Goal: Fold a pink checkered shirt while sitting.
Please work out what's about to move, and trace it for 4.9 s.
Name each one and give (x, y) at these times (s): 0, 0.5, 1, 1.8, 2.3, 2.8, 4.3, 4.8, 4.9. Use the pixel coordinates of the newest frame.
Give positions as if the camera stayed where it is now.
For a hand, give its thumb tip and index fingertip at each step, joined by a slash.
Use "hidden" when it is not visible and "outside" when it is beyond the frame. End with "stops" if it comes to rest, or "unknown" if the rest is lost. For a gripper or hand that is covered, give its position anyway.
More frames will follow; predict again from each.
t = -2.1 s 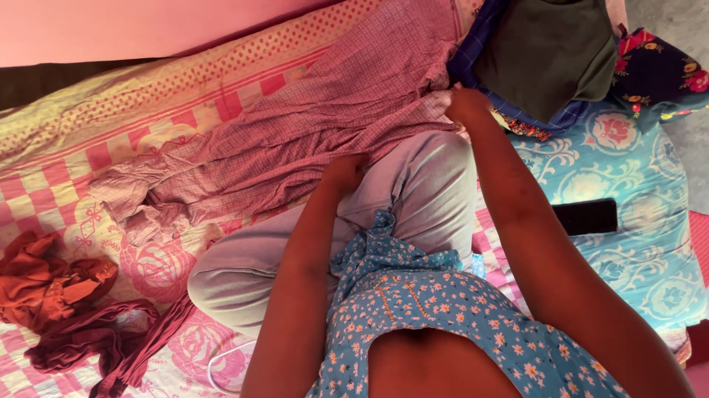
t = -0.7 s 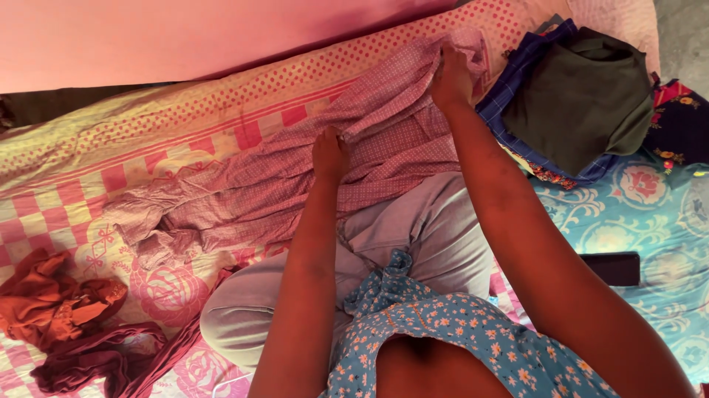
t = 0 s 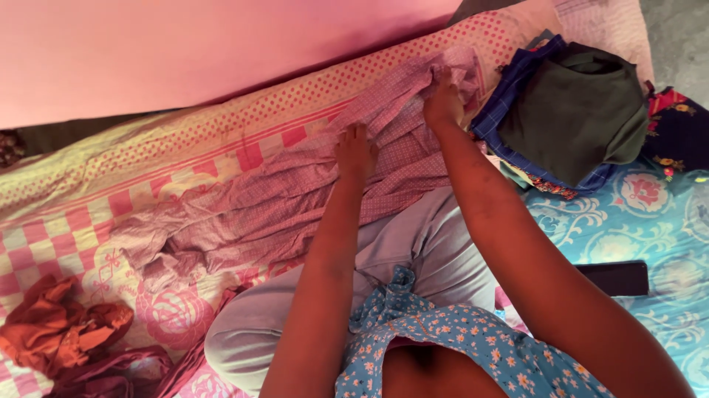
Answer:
pink checkered shirt: (312, 186) (306, 194) (296, 193) (305, 188) (325, 177) (316, 182) (321, 196) (313, 199) (310, 198)
left hand: (371, 143)/(360, 127) (363, 124)/(357, 124) (341, 147)/(331, 133) (353, 155)/(351, 133) (312, 169)/(302, 153) (304, 175)/(299, 168) (353, 229)/(350, 215) (360, 216)/(352, 196) (361, 209)/(353, 190)
right hand: (432, 97)/(447, 64) (446, 76)/(459, 64) (388, 119)/(388, 91) (417, 101)/(422, 100) (375, 129)/(384, 113) (330, 160)/(331, 156) (390, 205)/(394, 194) (382, 192)/(381, 183) (376, 192)/(376, 184)

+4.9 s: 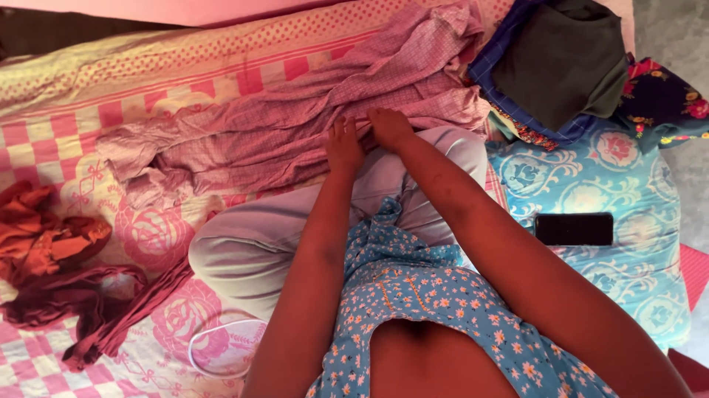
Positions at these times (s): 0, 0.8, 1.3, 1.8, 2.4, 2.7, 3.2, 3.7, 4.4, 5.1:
pink checkered shirt: (307, 124) (302, 142) (303, 134) (309, 124) (293, 131) (292, 132) (298, 119) (297, 123) (290, 118) (289, 111)
left hand: (357, 139)/(351, 119) (339, 116)/(333, 111) (341, 119)/(336, 110) (379, 135)/(360, 117) (431, 132)/(431, 87) (439, 110)/(442, 88) (430, 100)/(436, 79) (394, 114)/(395, 106) (348, 134)/(360, 126) (332, 123)/(318, 125)
right hand: (374, 126)/(374, 118) (435, 68)/(436, 61) (460, 41)/(459, 30) (447, 98)/(446, 92) (437, 42)/(452, 24) (432, 46)/(478, 28) (429, 41)/(431, 25) (385, 54)/(388, 30) (337, 89)/(338, 65) (374, 95)/(370, 71)

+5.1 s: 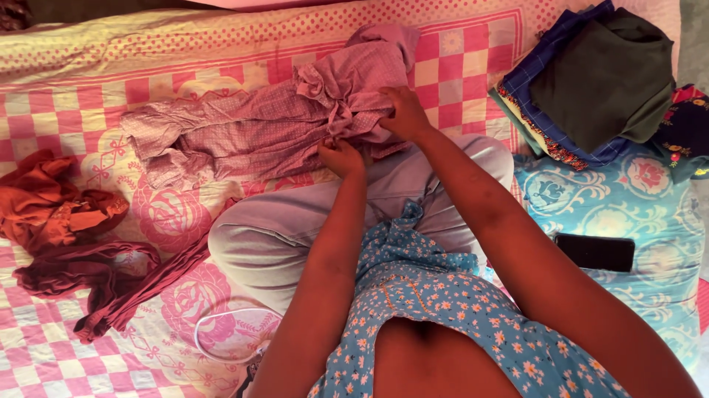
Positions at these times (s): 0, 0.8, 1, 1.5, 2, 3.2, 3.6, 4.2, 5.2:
pink checkered shirt: (294, 124) (295, 121) (297, 116) (299, 120) (294, 119) (291, 118) (289, 120) (279, 127) (287, 131)
left hand: (337, 138)/(323, 138) (332, 121)/(333, 126) (362, 123)/(346, 109) (358, 114)/(352, 108) (356, 114)/(339, 108) (359, 140)/(358, 121) (372, 131)/(370, 124) (343, 119)/(340, 112) (371, 129)/(371, 100)
right hand: (384, 118)/(381, 92) (392, 109)/(384, 99) (391, 110)/(384, 90) (368, 107)/(367, 99) (383, 122)/(380, 101) (387, 119)/(385, 115) (386, 124)/(385, 118) (387, 117)/(387, 113) (399, 56)/(421, 40)

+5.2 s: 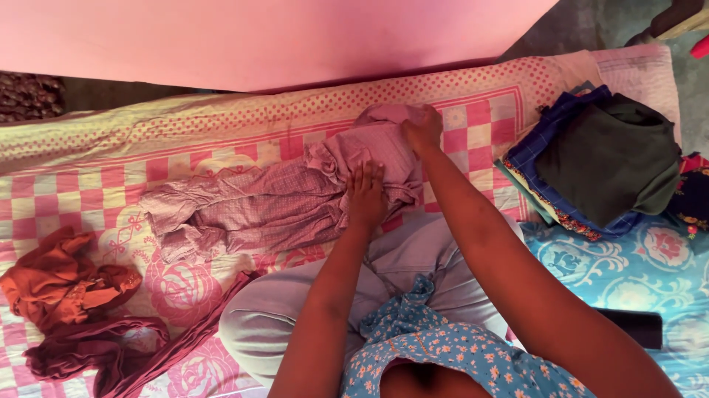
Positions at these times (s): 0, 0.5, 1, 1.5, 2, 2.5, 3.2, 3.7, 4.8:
pink checkered shirt: (301, 193) (307, 191) (299, 195) (302, 194) (303, 196) (323, 199) (340, 193) (330, 185) (321, 187)
left hand: (381, 190)/(380, 164) (388, 186)/(356, 158) (385, 186)/(352, 156) (393, 187)/(393, 175) (422, 221)/(398, 185) (437, 211)/(425, 183) (460, 208)/(455, 193) (393, 197)/(381, 201) (341, 194)/(343, 181)
right hand: (405, 121)/(425, 106) (414, 116)/(418, 109) (406, 168)/(400, 154) (411, 154)/(412, 152) (411, 161)/(418, 151) (443, 163)/(441, 145) (429, 154)/(441, 132) (368, 172)/(379, 147) (389, 187)/(382, 180)

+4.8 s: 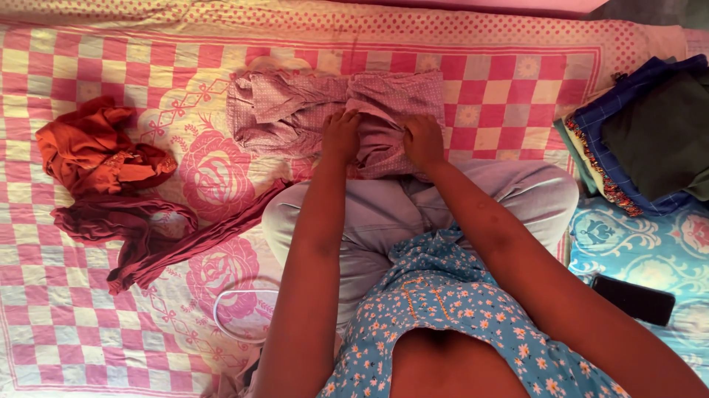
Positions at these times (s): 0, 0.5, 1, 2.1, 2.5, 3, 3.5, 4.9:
left hand: (356, 129)/(361, 115) (365, 144)/(357, 134) (367, 160)/(366, 146) (382, 161)/(373, 150) (364, 168)/(364, 160) (365, 147)/(359, 142) (350, 164)/(353, 158) (371, 141)/(364, 141)
right hand: (408, 132)/(403, 122) (406, 141)/(402, 137) (385, 157)/(382, 143) (392, 155)/(387, 140) (394, 159)/(389, 140) (379, 172)/(380, 155) (399, 155)/(396, 151) (383, 122)/(383, 116)

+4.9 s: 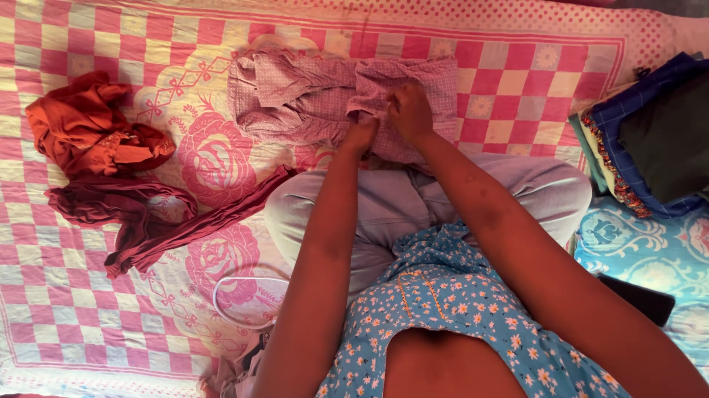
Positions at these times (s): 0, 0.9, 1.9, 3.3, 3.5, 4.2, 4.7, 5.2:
pink checkered shirt: (346, 102) (351, 117) (359, 117) (374, 104) (373, 103) (370, 107) (356, 115) (354, 118)
left hand: (376, 123)/(369, 122) (369, 102)/(363, 105) (418, 110)/(407, 84) (296, 141)/(270, 118) (284, 143)/(268, 129) (279, 105)/(256, 94) (269, 56)/(263, 61) (294, 80)/(288, 59)
right hand: (391, 104)/(391, 97) (459, 78)/(463, 97) (427, 115)/(441, 85) (348, 142)/(344, 124) (343, 140)/(343, 132) (330, 97)/(327, 90) (334, 70)/(336, 61) (320, 99)/(306, 75)

